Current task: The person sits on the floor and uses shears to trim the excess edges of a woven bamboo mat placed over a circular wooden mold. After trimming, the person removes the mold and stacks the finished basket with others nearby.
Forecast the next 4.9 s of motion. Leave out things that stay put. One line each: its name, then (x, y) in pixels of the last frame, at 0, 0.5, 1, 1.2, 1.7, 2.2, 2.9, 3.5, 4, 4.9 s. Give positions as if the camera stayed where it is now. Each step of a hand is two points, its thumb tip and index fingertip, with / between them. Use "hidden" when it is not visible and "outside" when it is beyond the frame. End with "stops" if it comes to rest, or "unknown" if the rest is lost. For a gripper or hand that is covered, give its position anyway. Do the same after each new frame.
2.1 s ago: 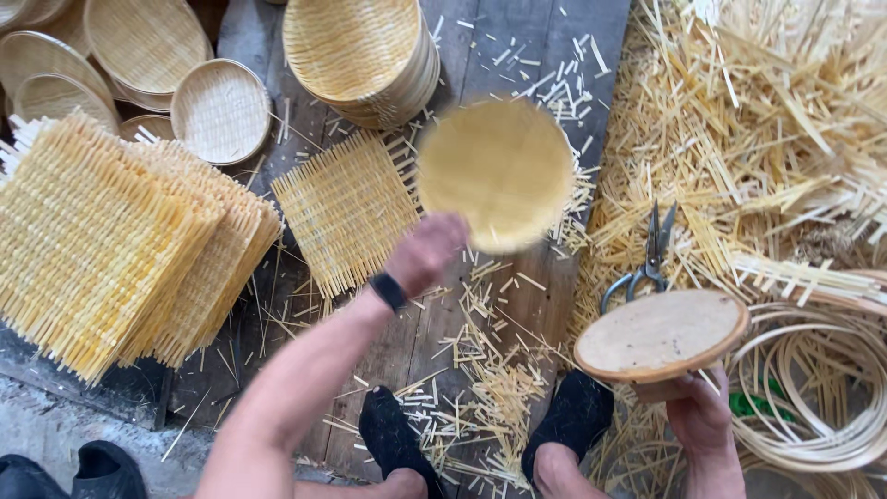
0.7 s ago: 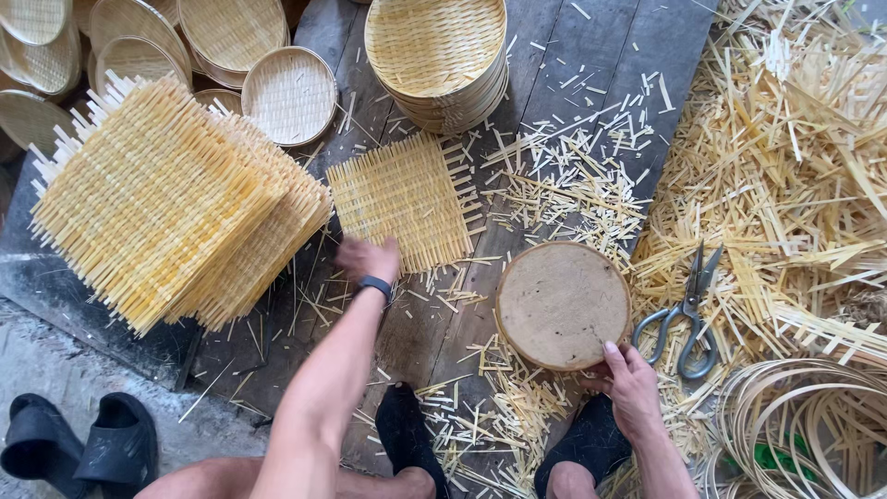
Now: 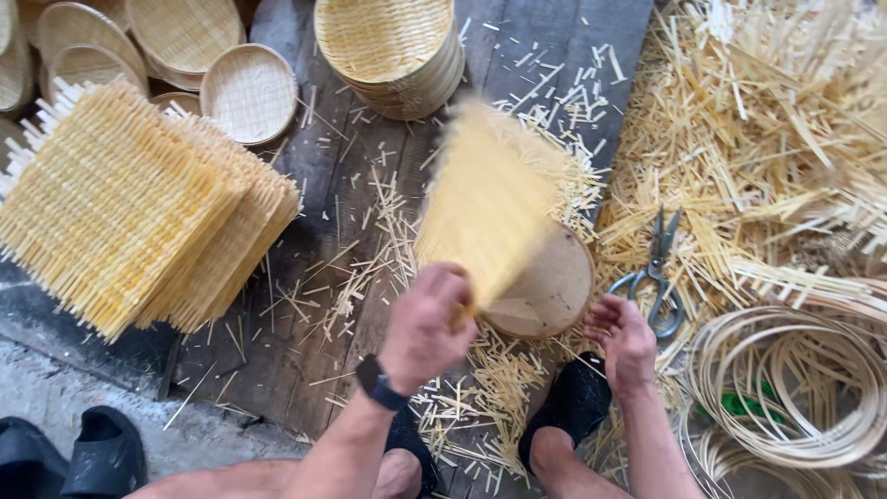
woven bamboo mat: (488, 205) (545, 276) (556, 264) (543, 263) stops
thin bamboo hoop: hidden hidden hidden hidden (876, 413) (712, 362) (554, 272) (534, 272) stops
left hand: (463, 310)/(464, 303) (482, 276)/(457, 253) (489, 258)/(462, 232) (457, 242)/(428, 221) (455, 236)/(429, 210) (580, 230)/(618, 256) (473, 215)/(479, 221) (471, 257)/(465, 247) (475, 256)/(466, 250) (494, 238)/(481, 223)
right hand: (631, 304)/(608, 295) (598, 306)/(603, 298) (706, 316)/(732, 313) (741, 390)/(780, 389) (837, 464)/(845, 466) outside/(876, 371) (657, 271)/(663, 261) (603, 281)/(609, 275) (603, 284)/(612, 278) (566, 291)/(599, 246)

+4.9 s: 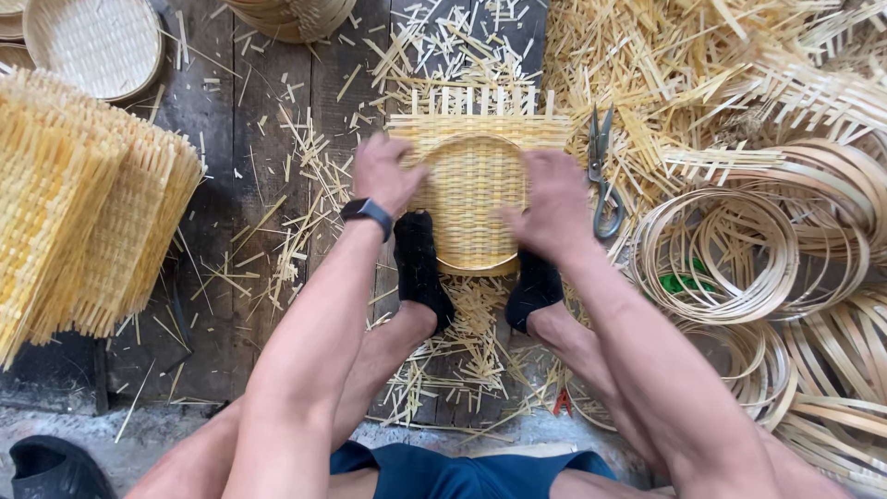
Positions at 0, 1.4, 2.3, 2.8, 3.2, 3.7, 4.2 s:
circular wooden mold: hidden hidden hidden hidden (449, 189) (436, 224) (464, 200)
woven bamboo mat: (477, 197) (483, 195) (479, 205) (473, 204) (450, 181) (439, 222) (467, 197)
thin bamboo hoop: (475, 202) (484, 195) (479, 204) (474, 202) (451, 181) hidden hidden
metal shears: (600, 175) (600, 175) (600, 175) (600, 175) (600, 175) (561, 185) (604, 217)
left hand: (423, 173)/(407, 159) (484, 121)/(469, 140) (483, 127)/(466, 145) (456, 121)/(443, 153) (459, 162)/(434, 143) (403, 265)/(397, 224) (480, 235)/(470, 187)
right hand: (505, 214)/(530, 162) (505, 130)/(501, 133) (516, 122)/(514, 166) (514, 129)/(510, 170) (617, 126)/(633, 147) (537, 225)/(573, 211) (568, 247)/(581, 250)

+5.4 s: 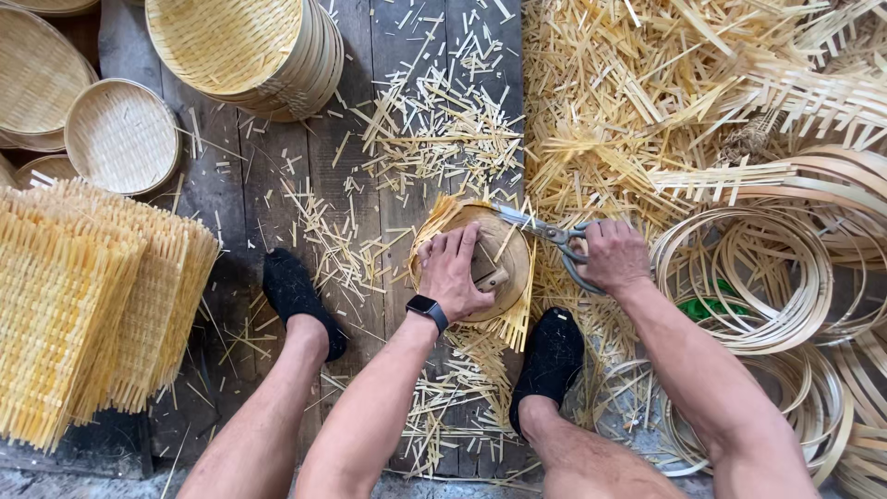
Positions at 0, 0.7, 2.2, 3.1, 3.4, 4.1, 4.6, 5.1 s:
circular wooden mold: (477, 263) (475, 268) (464, 271) (451, 276) (456, 276) (468, 282) stops
woven bamboo mat: (474, 266) (473, 267) (461, 271) (451, 273) (456, 276) (468, 282) stops
metal shears: (557, 238) (561, 239) (545, 237) (538, 245) (537, 240) (531, 240) (527, 242) (632, 282)
left hand: (488, 294)/(473, 220) (489, 306)/(484, 230) (484, 309)/(486, 260) (477, 296)/(440, 236) (469, 304)/(463, 237) (457, 321)/(502, 266) (494, 315)/(494, 254) (496, 316)/(499, 256)
right hand: (576, 244)/(596, 234) (587, 235)/(594, 237) (560, 249)/(578, 240) (562, 250)/(582, 232) (570, 239)/(578, 235) (558, 243)/(573, 231) (554, 255)/(567, 233) (621, 308)/(638, 311)

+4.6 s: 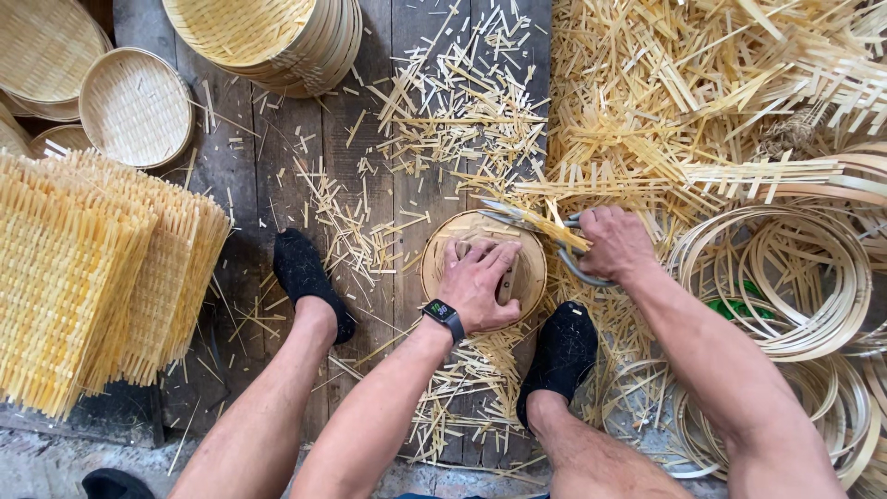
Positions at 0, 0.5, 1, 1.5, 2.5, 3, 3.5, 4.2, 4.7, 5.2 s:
circular wooden mold: (484, 269) (486, 266) (486, 280) (491, 263) (489, 277) (493, 261) (495, 257) (529, 282) (590, 246) (591, 250)
woven bamboo mat: (484, 269) (486, 266) (486, 280) (491, 263) (489, 277) (493, 264) (490, 260) (466, 247) (425, 254) (351, 84)
thin bamboo hoop: (484, 269) (486, 266) (486, 280) (491, 263) (489, 277) (493, 264) (490, 260) (466, 247) (425, 254) (351, 84)
metal shears: (552, 231) (662, 278) (700, 107) (620, 185) (579, 197) stops
bunch of bamboo trimmings: (624, 164) (624, 164) (738, 4) (651, 58) stops
left hand: (512, 304)/(517, 241) (515, 305)/(521, 244) (511, 318)/(517, 257) (476, 210)/(466, 203) (445, 257)/(436, 255) (458, 297)/(467, 296) (455, 288)/(455, 278) (404, 225)/(431, 239) (481, 270)/(451, 235) (359, 169)/(373, 153)
right hand: (578, 246)/(592, 223) (645, 303)/(662, 308) (679, 127)/(735, 137) (594, 236)/(617, 218) (545, 278)/(545, 277) (539, 295)/(532, 297) (544, 283)/(547, 276) (567, 285)/(538, 263) (568, 250)/(625, 215) (571, 254)/(618, 218)

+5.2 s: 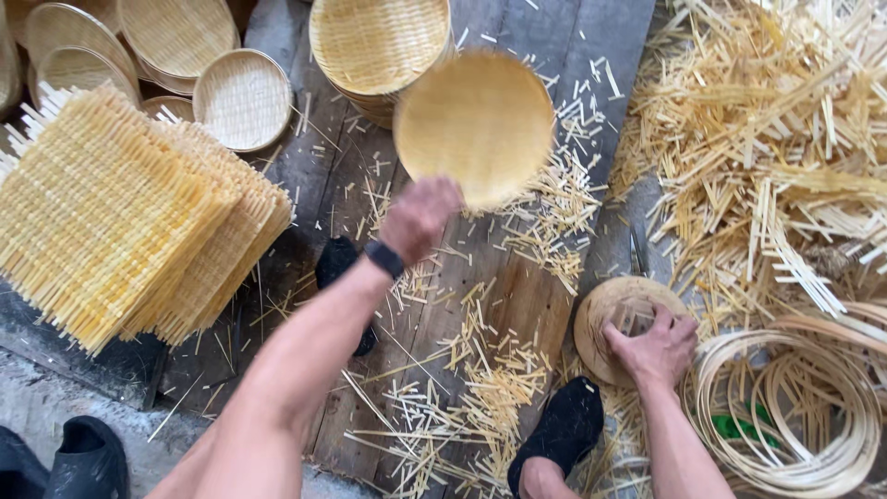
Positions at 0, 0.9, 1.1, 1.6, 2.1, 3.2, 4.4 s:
circular wooden mold: (631, 328) (610, 312) (555, 310) (521, 298) (521, 298) (521, 298) hidden
woven bamboo mat: (474, 130) (383, 23) stops
thin bamboo hoop: (474, 130) (383, 19) stops
woven bamboo mat: hidden hidden hidden hidden (179, 194) (40, 123) (521, 287)
woven bamboo mat with long white ends: (97, 216) (97, 216) (97, 216) (76, 225) (154, 205) (224, 256) (224, 256)
left hand: (439, 201)/(458, 190) (441, 148)/(421, 110) (494, 268)/(501, 266) (238, 235)/(140, 154) (220, 251)/(211, 249) (100, 219)/(66, 164) (481, 291)/(452, 261)
right hand: (607, 328)/(659, 305) (617, 319)/(639, 290) (643, 308)/(600, 289) (589, 339)/(576, 345) (584, 334)/(577, 340) (600, 331)/(586, 332) (693, 377)/(744, 372)

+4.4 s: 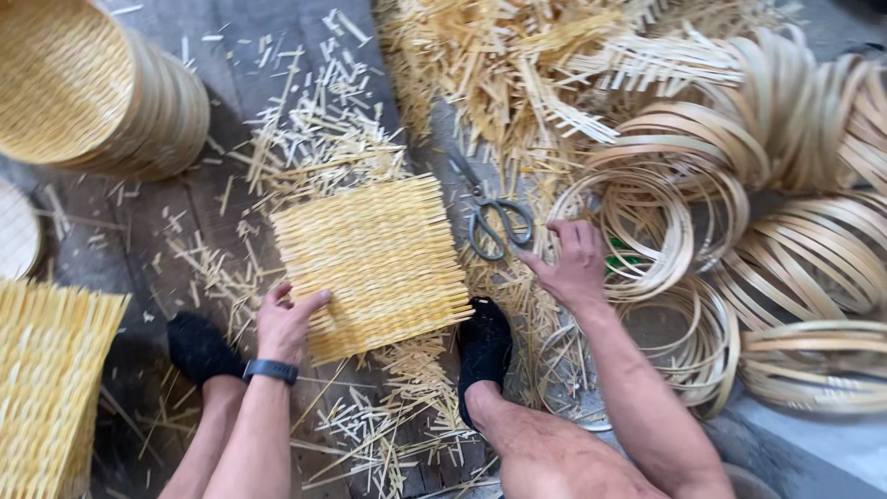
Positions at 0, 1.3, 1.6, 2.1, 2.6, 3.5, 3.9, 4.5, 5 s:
woven bamboo mat: (371, 266) (364, 271) (364, 271) (364, 271) (364, 271) (364, 271) (364, 271) (376, 236) (378, 238)
thin bamboo hoop: hidden (497, 288) (433, 272) (385, 281) (369, 263) (381, 257) (382, 256) (389, 248) (392, 252)
left hand: (326, 294)/(287, 283) (332, 239)/(371, 250) (312, 239)/(341, 257) (266, 252)/(289, 275) (304, 281)/(295, 268) (323, 279)/(311, 271) (323, 276)/(315, 270) (371, 199)/(367, 184) (368, 202)/(366, 190)
right hand: (526, 257)/(553, 231) (592, 170)/(577, 224) (471, 159)/(464, 194) (452, 193)/(449, 224) (425, 240)/(424, 221) (437, 233)/(441, 222) (440, 234)/(444, 222) (369, 327)/(350, 271) (377, 310)/(352, 275)

